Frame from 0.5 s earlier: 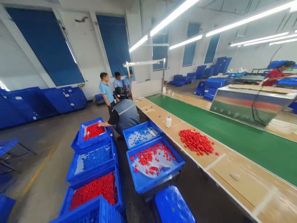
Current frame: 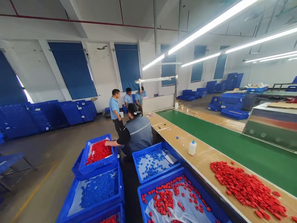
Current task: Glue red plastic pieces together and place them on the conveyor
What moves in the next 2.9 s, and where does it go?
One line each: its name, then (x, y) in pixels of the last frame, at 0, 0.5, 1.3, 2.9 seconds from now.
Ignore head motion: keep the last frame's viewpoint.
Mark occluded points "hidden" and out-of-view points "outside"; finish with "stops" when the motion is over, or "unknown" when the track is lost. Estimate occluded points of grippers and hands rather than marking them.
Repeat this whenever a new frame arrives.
shallow blue plastic tray: (179, 203) (184, 207) (194, 214) hidden
white liner sheet: (179, 207) (179, 207) (187, 208) (182, 220)
bunch of small red plastic pieces: (167, 198) (167, 198) (167, 198) (187, 192)

